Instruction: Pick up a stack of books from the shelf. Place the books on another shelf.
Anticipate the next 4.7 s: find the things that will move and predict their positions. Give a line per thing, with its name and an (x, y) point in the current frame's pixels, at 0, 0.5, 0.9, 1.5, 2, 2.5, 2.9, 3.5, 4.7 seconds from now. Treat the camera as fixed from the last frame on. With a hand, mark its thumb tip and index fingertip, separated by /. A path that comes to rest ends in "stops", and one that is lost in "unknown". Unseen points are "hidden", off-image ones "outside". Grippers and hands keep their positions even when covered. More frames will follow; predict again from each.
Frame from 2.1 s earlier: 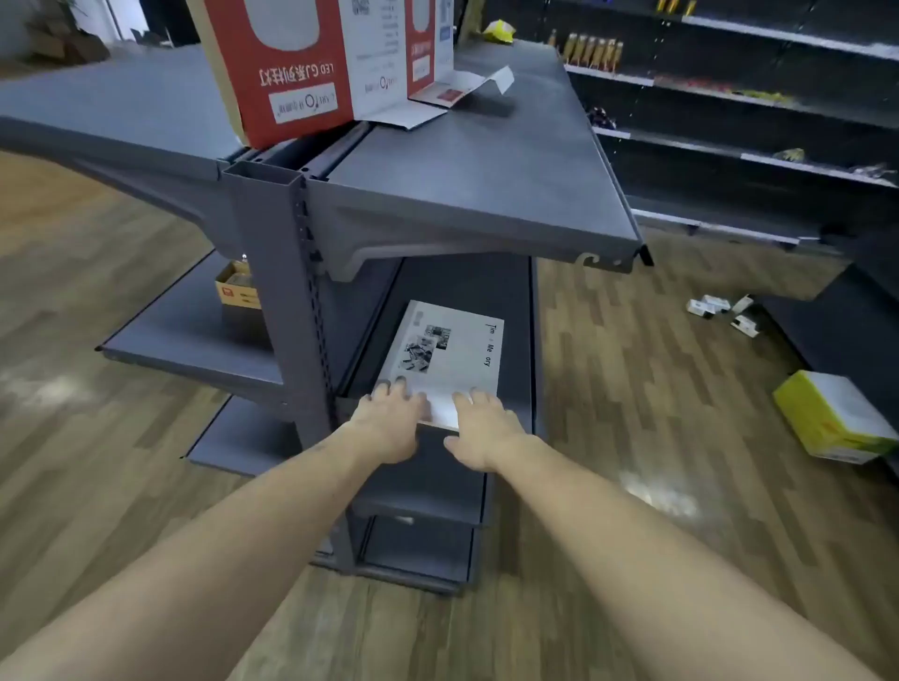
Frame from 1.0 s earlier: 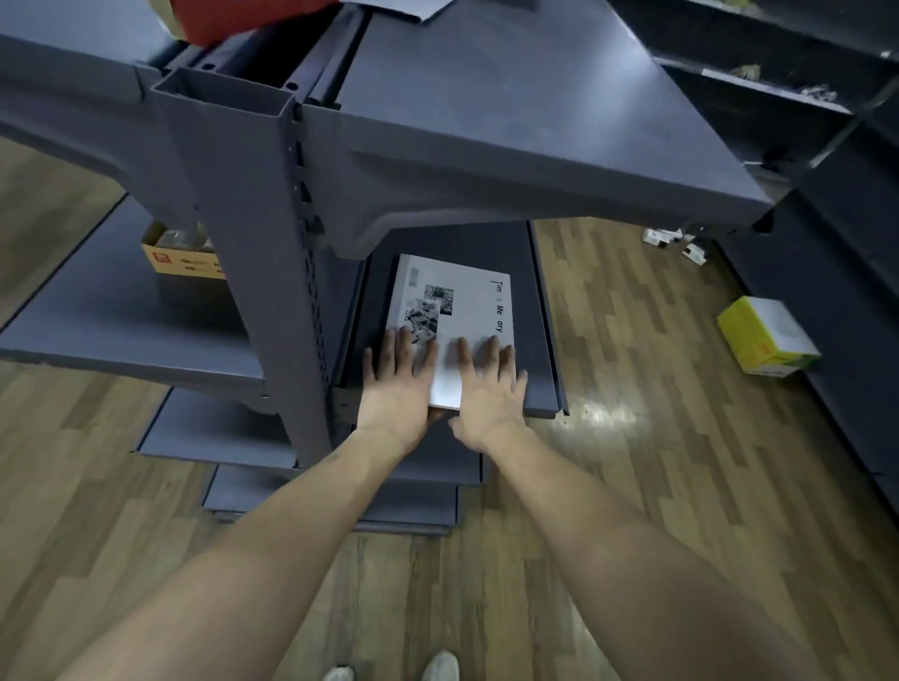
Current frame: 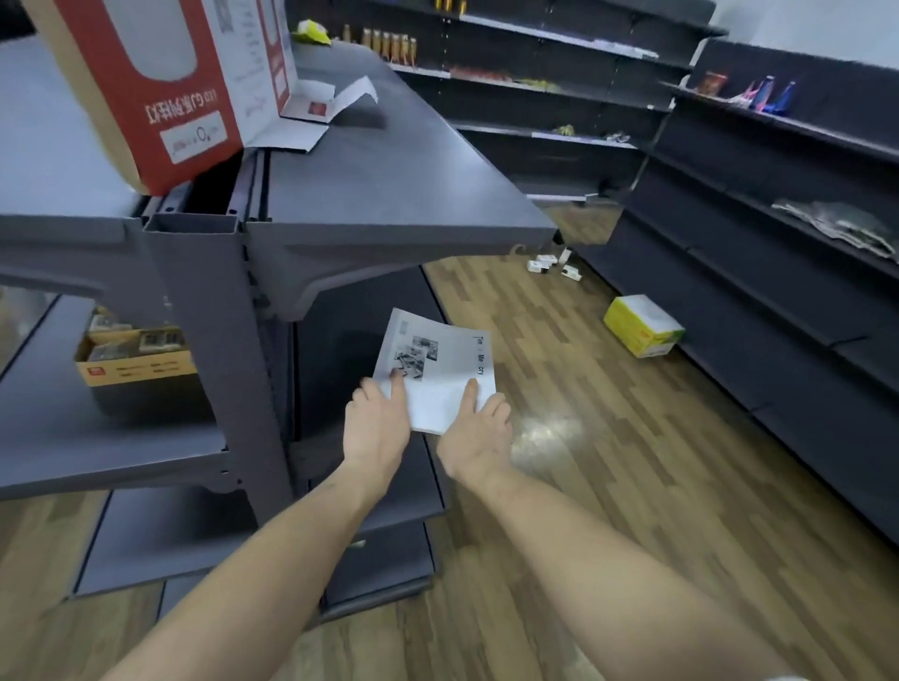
white notebook stack with photo collage cover: (437, 372) (597, 338) (696, 334) (767, 300) (825, 298) outside outside outside outside
left hand: (386, 412)/(392, 373) (548, 365)/(554, 334) (641, 358)/(650, 328) (715, 314)/(734, 294) (777, 307)/(792, 296) (860, 298)/(877, 288) (894, 295)/outside outside outside
right hand: (457, 434)/(482, 378) (611, 395)/(630, 351) (699, 386)/(716, 352) (764, 343)/(787, 326) (822, 340)/(842, 327) outside outside outside outside

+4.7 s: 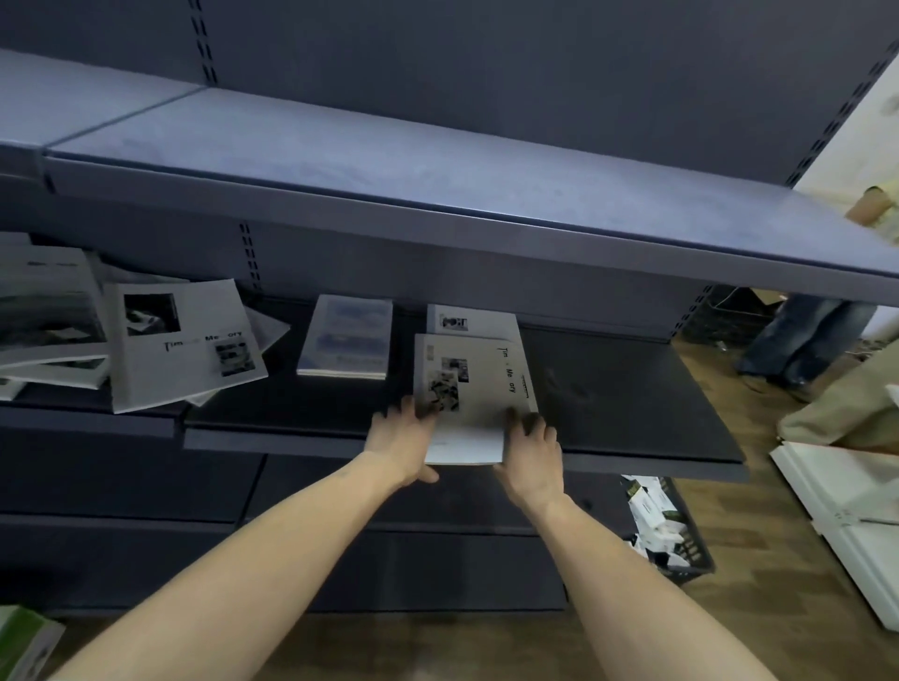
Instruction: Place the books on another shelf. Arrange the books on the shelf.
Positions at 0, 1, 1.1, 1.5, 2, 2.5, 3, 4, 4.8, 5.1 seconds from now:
white notebook stack with photo collage cover: (472, 396) (475, 379) (477, 377) (475, 362) (475, 354) stops
white notebook with dark corner photo: (183, 341) (183, 341) (183, 341) (183, 341) (183, 341) (183, 341) (183, 341) (183, 341) (178, 317) (168, 323)
left hand: (432, 473)/(430, 411) (448, 450)/(444, 386) (460, 445)/(444, 384) (459, 420)/(442, 363) (460, 406)/(445, 354) (419, 401)/(410, 374) (362, 465)/(355, 436) (116, 466)/(112, 413) (97, 406)/(83, 336) (84, 394)/(96, 333)
right hand: (495, 466)/(512, 415) (479, 449)/(514, 392) (478, 447)/(513, 393) (484, 430)/(508, 378) (485, 416)/(506, 368) (491, 409)/(495, 372) (415, 446)/(416, 416) (159, 440)/(172, 393) (89, 392)/(104, 365) (69, 380)/(95, 352)

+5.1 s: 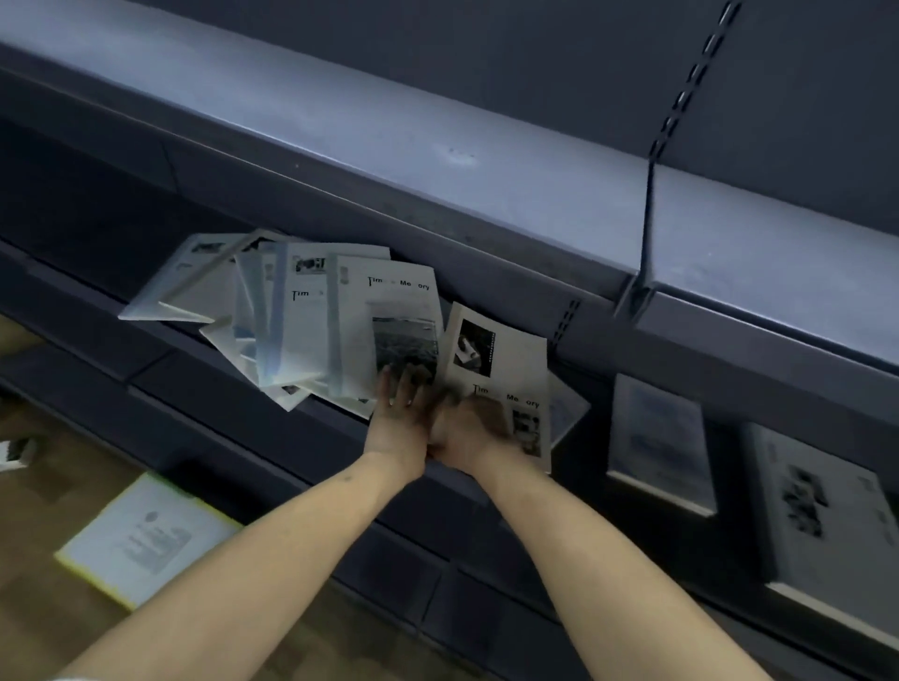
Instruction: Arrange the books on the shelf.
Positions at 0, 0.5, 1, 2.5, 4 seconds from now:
white notebook with dark corner photo: (496, 381) (494, 437) (496, 445) hidden hidden
white notebook with landscape photo: (386, 330) (387, 325) (404, 309) (497, 447) (807, 534)
left hand: (425, 437)/(448, 381) (375, 382)/(400, 344) (380, 384)/(401, 326) (427, 510)/(444, 443) (769, 605)/(791, 529)
right hand: (425, 426)/(441, 397) (424, 498)/(453, 479) (474, 542)/(486, 472) (480, 565)/(534, 489) (886, 674)/outside

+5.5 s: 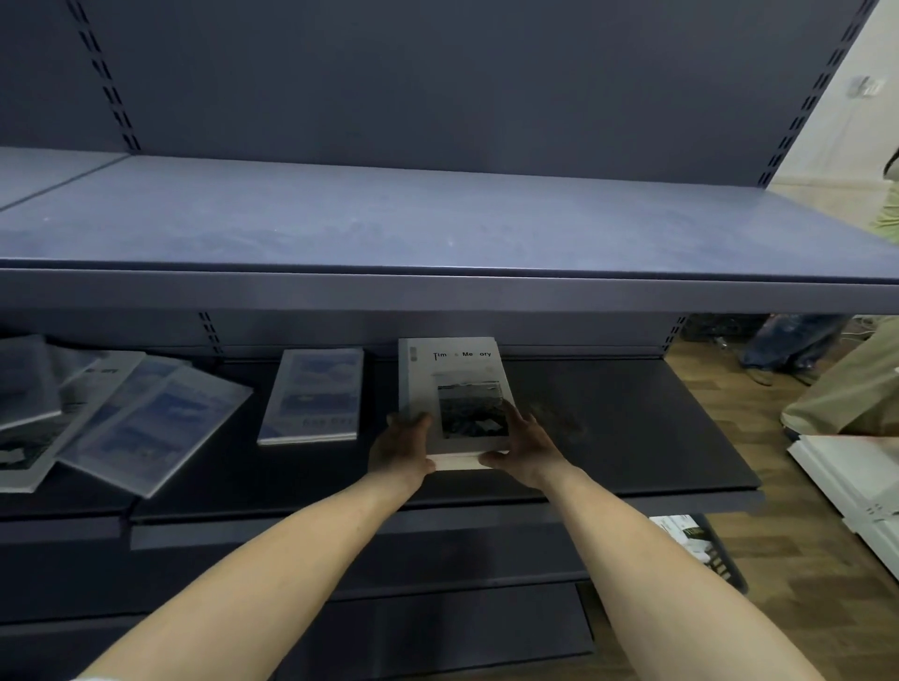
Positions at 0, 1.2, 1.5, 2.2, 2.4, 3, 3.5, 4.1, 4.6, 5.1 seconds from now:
small blue notebook: (157, 430) (157, 430) (131, 426) (132, 428) (121, 435) (154, 454) (178, 449) (176, 458) (177, 481) (175, 482)
small blue notebook: (133, 392) (133, 392) (133, 392) (133, 392) (130, 394) (128, 397) (122, 438) (132, 438) (139, 452) (129, 449)
left hand: (433, 460)/(430, 419) (222, 488)/(232, 448) (130, 513)/(130, 454) (39, 477)/(63, 431) (67, 457)/(93, 433) (75, 419)/(76, 429) (111, 508)/(127, 497) (108, 535)/(102, 457) (67, 585)/(88, 518) (34, 547)/(62, 511)
right hand: (479, 459)/(497, 399) (262, 472)/(273, 429) (131, 488)/(157, 445) (154, 459)/(158, 452) (136, 458)/(157, 462) (182, 510)/(187, 503) (193, 516)/(189, 501) (173, 558)/(187, 491) (193, 552)/(187, 534) (189, 553)/(182, 533)

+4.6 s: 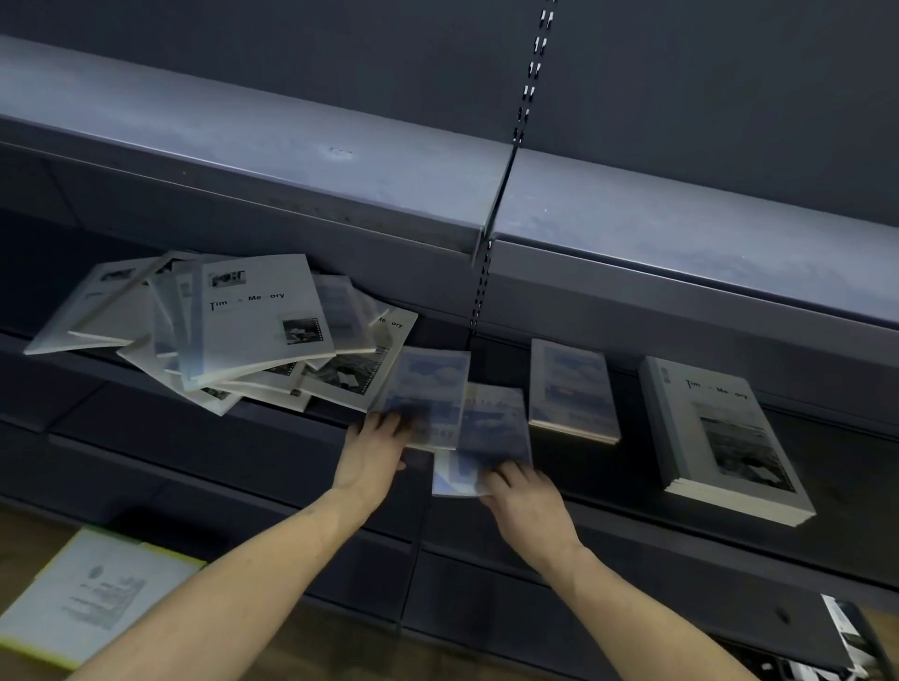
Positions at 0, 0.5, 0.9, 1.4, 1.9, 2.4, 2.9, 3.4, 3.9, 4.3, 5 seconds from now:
small blue notebook: (485, 440) (487, 441) (484, 433) (484, 430) (495, 432) (494, 425) (473, 431) (473, 426) (569, 394) (591, 416) (585, 386)
small blue notebook: (421, 399) (421, 395) (417, 360) (413, 363) (445, 417) (457, 414) (478, 427) (468, 419) (561, 386) (581, 409) (575, 379)
left hand: (382, 495)/(396, 445) (368, 457)/(391, 435) (361, 380)/(370, 375) (379, 402)/(380, 386) (419, 492)/(437, 462) (451, 483)/(448, 435) (448, 490)/(443, 435) (433, 468)/(452, 411) (518, 442)/(549, 378) (546, 452)/(557, 407) (550, 404)/(554, 394)
right hand: (490, 505)/(488, 487) (489, 504)/(488, 486) (483, 504)/(485, 482) (483, 499)/(480, 474) (470, 491)/(520, 419) (459, 480)/(480, 424) (478, 502)/(500, 455) (491, 485)/(478, 429) (577, 455)/(575, 398) (598, 465)/(619, 423) (603, 432)/(608, 416)

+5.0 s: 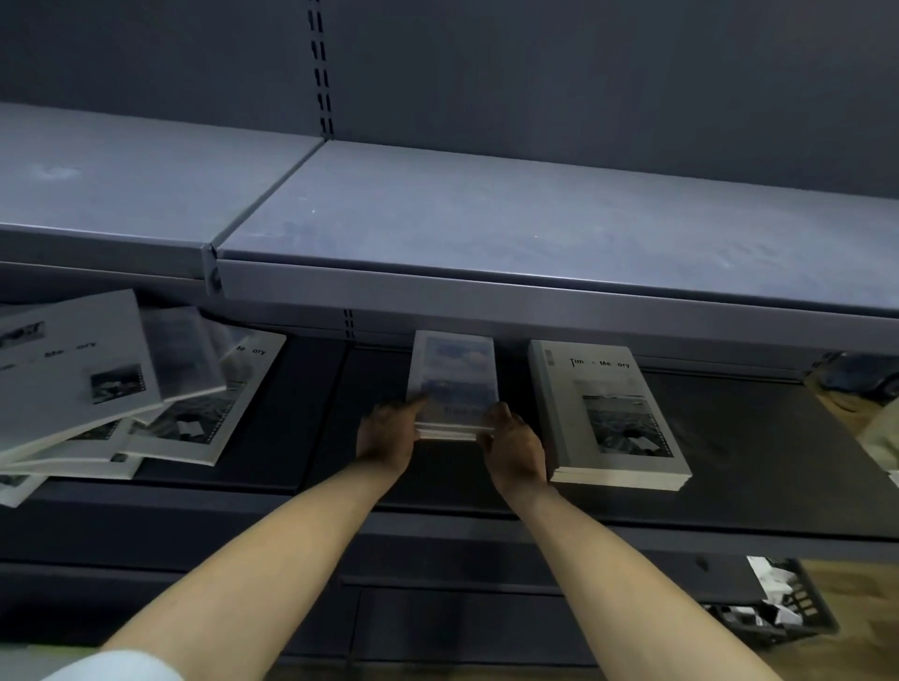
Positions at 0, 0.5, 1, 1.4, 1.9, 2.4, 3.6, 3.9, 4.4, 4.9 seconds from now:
white notebook with two small photos and blue spine: (59, 371) (59, 371) (59, 371) (59, 371) (56, 372) (131, 389) (301, 410) (321, 407) hidden hidden
white notebook with landscape photo: hidden hidden hidden hidden hidden outside (211, 428) (243, 431) (262, 438) (257, 441)
left hand: (423, 413)/(430, 401) (411, 419)/(424, 384) (388, 431)/(394, 384) (320, 433)/(317, 390) (58, 429)/(53, 371) (91, 465)/(109, 408) (187, 517)/(226, 454) (274, 497)/(292, 453) (231, 521)/(247, 459) (223, 505)/(240, 446)
right hand: (484, 431)/(489, 413) (480, 432)/(486, 407) (453, 451)/(446, 407) (340, 437)/(338, 400) (161, 449)/(148, 412) (163, 464)/(130, 394) (268, 517)/(322, 416) (276, 517)/(322, 413) (280, 533)/(325, 435) (272, 543)/(334, 440)

